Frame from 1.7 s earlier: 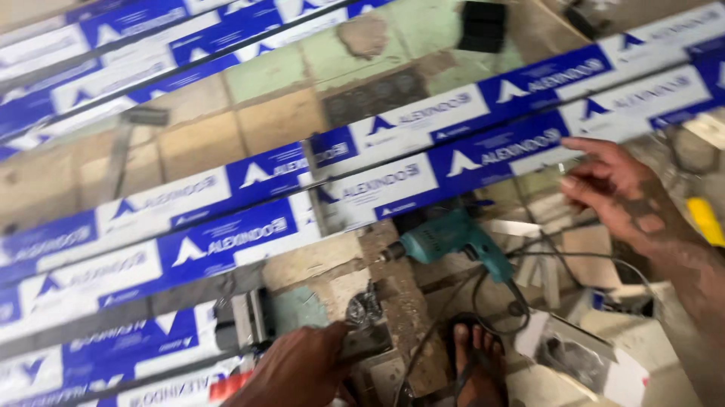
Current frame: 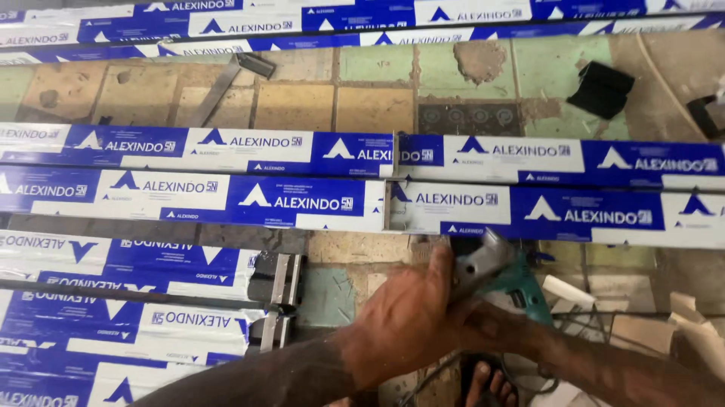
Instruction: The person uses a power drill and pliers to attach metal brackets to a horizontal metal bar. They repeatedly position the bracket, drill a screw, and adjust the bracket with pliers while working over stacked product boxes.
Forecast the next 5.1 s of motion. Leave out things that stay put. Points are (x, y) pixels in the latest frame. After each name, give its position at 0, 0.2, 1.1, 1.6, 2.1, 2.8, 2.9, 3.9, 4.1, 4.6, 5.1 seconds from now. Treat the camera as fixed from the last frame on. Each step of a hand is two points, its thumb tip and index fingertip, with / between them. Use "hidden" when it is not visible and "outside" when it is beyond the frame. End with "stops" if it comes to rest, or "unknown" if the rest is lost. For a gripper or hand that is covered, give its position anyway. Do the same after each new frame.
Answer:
orange-handled rivet pliers: (473, 271) (448, 272) (441, 266) (441, 265) (434, 277) (424, 263) (421, 271) (423, 275) (424, 278) (431, 269) (473, 338)
left hand: (474, 309)/(450, 241) (463, 285)/(448, 275) (384, 242)/(379, 209) (384, 235)/(376, 215) (382, 233)/(374, 213) (384, 239)/(380, 215) stops
right hand: (465, 305)/(452, 308) (448, 313)/(460, 314) (427, 273)/(416, 247) (424, 269)/(424, 260) (409, 278)/(423, 279) (399, 261)/(423, 267) (392, 266)/(415, 289) (400, 282)/(430, 287) (410, 299)/(422, 301) (412, 280)/(420, 285) (487, 381)/(481, 371)

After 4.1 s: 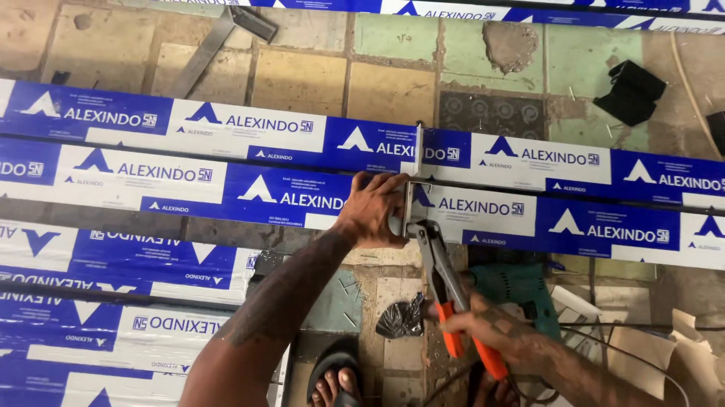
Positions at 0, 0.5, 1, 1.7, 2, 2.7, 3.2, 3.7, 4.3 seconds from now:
orange-handled rivet pliers: (451, 296) (460, 287) (504, 363) (519, 360) outside outside (535, 389) (467, 384) (487, 391)
teal power drill: (512, 286) (512, 286) (512, 286) (512, 286) (512, 286) (512, 286) (512, 286) (512, 286) (527, 324)
aluminium bar in blue-white film: (125, 260) (125, 260) (125, 260) (125, 260) (125, 260) (125, 260) (125, 260) (125, 260) (174, 273)
left hand: (405, 246)/(398, 221) (406, 246)/(398, 221) (410, 248)/(400, 221) (526, 396)/(500, 365) outside/(535, 373) outside/(565, 396) outside (309, 298)/(278, 263) (308, 296)/(278, 271)
right hand: (440, 322)/(448, 321) (440, 298)/(444, 301) outside/(509, 400) (488, 363)/(474, 362) (501, 359)/(471, 347) (528, 393)/(484, 337) (510, 388)/(493, 349) (475, 337)/(472, 303) (493, 340)/(503, 286)

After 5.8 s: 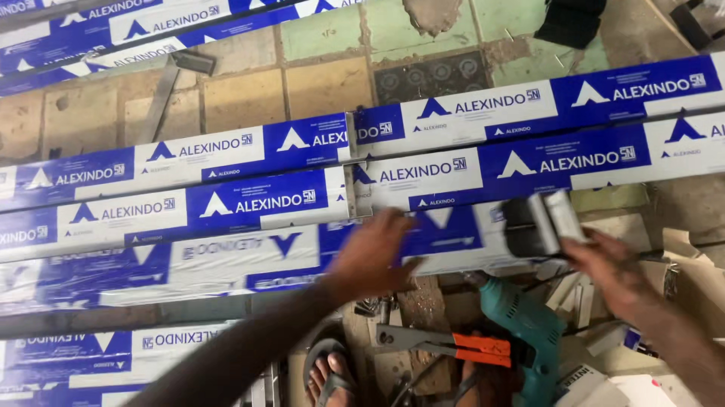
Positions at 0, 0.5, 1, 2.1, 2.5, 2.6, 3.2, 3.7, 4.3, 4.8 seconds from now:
teal power drill: (521, 319) (521, 319) (511, 315) (523, 320) (524, 327) (539, 333) (558, 216) (551, 211) (546, 206) (547, 203)
aluminium bar in blue-white film: (289, 254) (347, 249) (375, 246) (378, 243) (366, 246) (362, 248) (364, 249) (358, 243) (379, 241) (379, 241)
left hand: (420, 265)/(417, 226) (232, 309)/(225, 250) (247, 280)/(266, 240) (325, 271)/(335, 233) (324, 283)/(333, 230) (297, 291)/(300, 231) (309, 295)/(313, 228) (320, 289)/(307, 223) (353, 206)/(345, 206) (337, 200)/(333, 195)
right hand: (568, 246)/(569, 234) (663, 219)/(674, 202) (489, 329)/(498, 274) (559, 252)/(559, 257) (479, 332)/(490, 276) (503, 352)/(492, 291) (521, 236)/(513, 173) (513, 226)/(501, 162) (530, 236)/(547, 167) (529, 231)/(549, 165)

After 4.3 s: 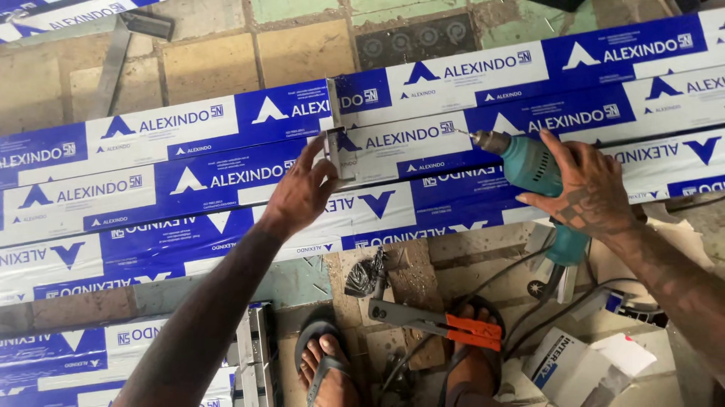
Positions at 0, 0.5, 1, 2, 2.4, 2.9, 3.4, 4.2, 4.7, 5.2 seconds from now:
teal power drill: (542, 175) (543, 172) (556, 171) stops
aluminium bar in blue-white film: (362, 217) (362, 217) (437, 204) (310, 219) stops
small metal angle bracket: hidden hidden (594, 271) (577, 279) (521, 202) (364, 218) (357, 219) (351, 220) (350, 210) (345, 210)
left hand: (343, 180)/(334, 180) (327, 174)/(322, 168) (380, 260)/(375, 230) (380, 256)/(370, 192) (373, 264)/(360, 188) (367, 253)/(353, 190) (363, 252)/(348, 192) (365, 258)/(341, 194) (352, 224)/(347, 218) (347, 223)/(339, 221)
right hand: (525, 206)/(545, 134) (525, 201)/(547, 132) (593, 268)/(596, 265) (601, 263)/(606, 264) (529, 218)/(545, 199) (378, 224)/(367, 226) (365, 237)/(366, 219) (337, 236)/(367, 236) (390, 193)/(390, 182) (362, 197)/(358, 188)

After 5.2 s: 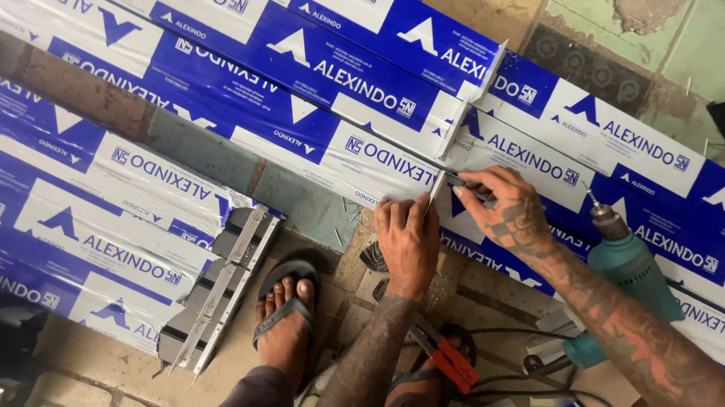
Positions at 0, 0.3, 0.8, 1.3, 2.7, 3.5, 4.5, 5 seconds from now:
teal power drill: (629, 277) (629, 277) (629, 277) (629, 277) (629, 277) (629, 277) (629, 277) (641, 292)
right hand: (462, 189)/(463, 177) (460, 190)/(465, 178) (463, 189)/(466, 178) (433, 250)/(459, 175) (431, 196)/(456, 156) (430, 243)/(448, 200) (443, 251)/(450, 198) (670, 308)/(714, 305)

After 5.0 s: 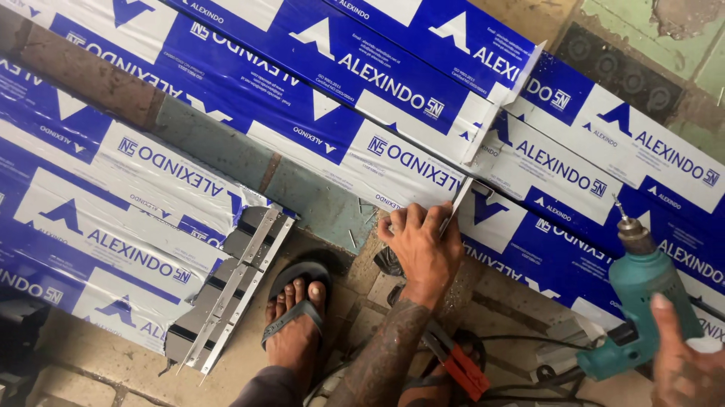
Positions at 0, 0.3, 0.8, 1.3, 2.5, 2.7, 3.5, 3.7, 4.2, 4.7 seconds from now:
teal power drill: (651, 303) (652, 307) (674, 312) (639, 267) (562, 233) (567, 231) (571, 229) (566, 232) (560, 237) (573, 227)
right hand: (681, 321)/outside (671, 309)/(670, 318) (703, 317)/(693, 334) (630, 307)/(699, 220) (554, 278)/(599, 188) (569, 276)/(598, 189) (646, 254)/(592, 214) (580, 274)/(595, 195) (579, 286)/(583, 196) (607, 292)/(582, 213)

